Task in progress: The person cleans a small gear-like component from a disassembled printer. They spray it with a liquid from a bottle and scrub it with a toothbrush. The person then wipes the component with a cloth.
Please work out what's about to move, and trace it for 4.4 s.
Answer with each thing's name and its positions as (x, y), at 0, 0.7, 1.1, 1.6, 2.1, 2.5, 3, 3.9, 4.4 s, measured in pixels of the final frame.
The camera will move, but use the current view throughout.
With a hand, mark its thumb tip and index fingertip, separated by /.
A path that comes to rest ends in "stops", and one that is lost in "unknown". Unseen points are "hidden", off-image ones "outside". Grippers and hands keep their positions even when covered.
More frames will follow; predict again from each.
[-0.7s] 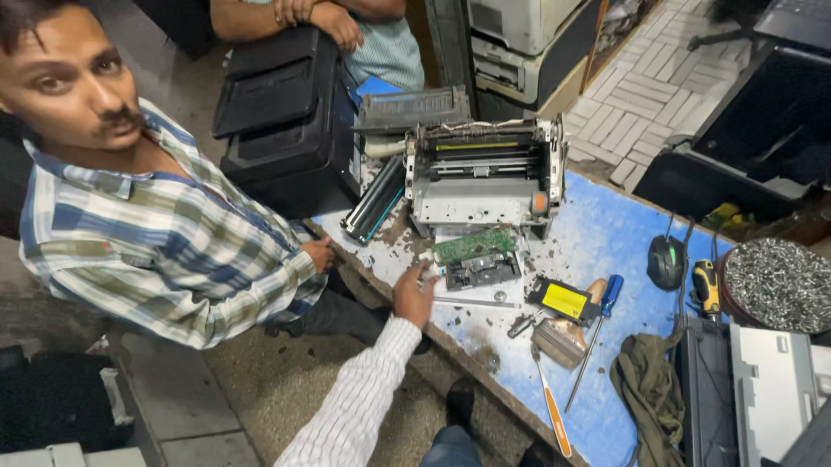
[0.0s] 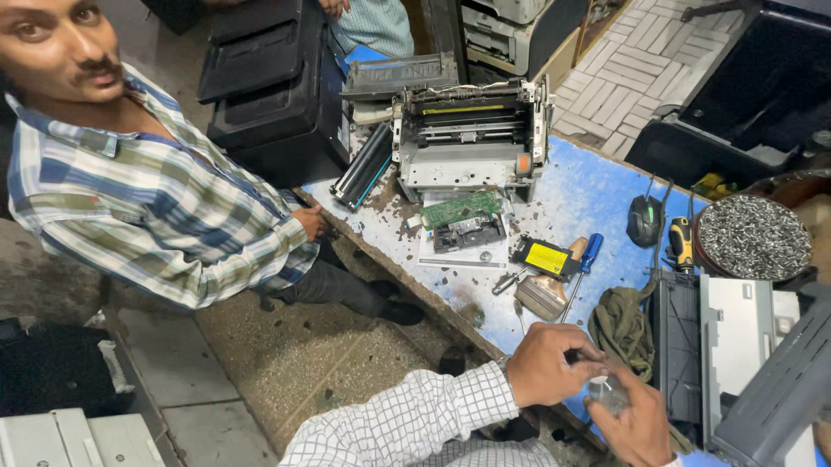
olive green cloth: (623, 331) (623, 331) (630, 361) (445, 316) (445, 282) (440, 269) (430, 247) (383, 245) (433, 274)
small clear bottle: (606, 393) outside hidden hidden hidden hidden hidden hidden hidden
left hand: (607, 371)/(598, 358) (600, 368)/(582, 321) (595, 329)/(592, 317) (449, 304)/(453, 294) (467, 333)/(477, 305) (456, 327)/(474, 301) (451, 307)/(468, 289) (420, 276)/(412, 263) (461, 288)/(470, 265)
right hand: (592, 400)/(603, 363) outside outside (524, 352)/(530, 331) (510, 342)/(517, 333) (504, 336)/(510, 331) (496, 332)/(502, 327) (442, 300)/(445, 302) (483, 281)/(471, 282)

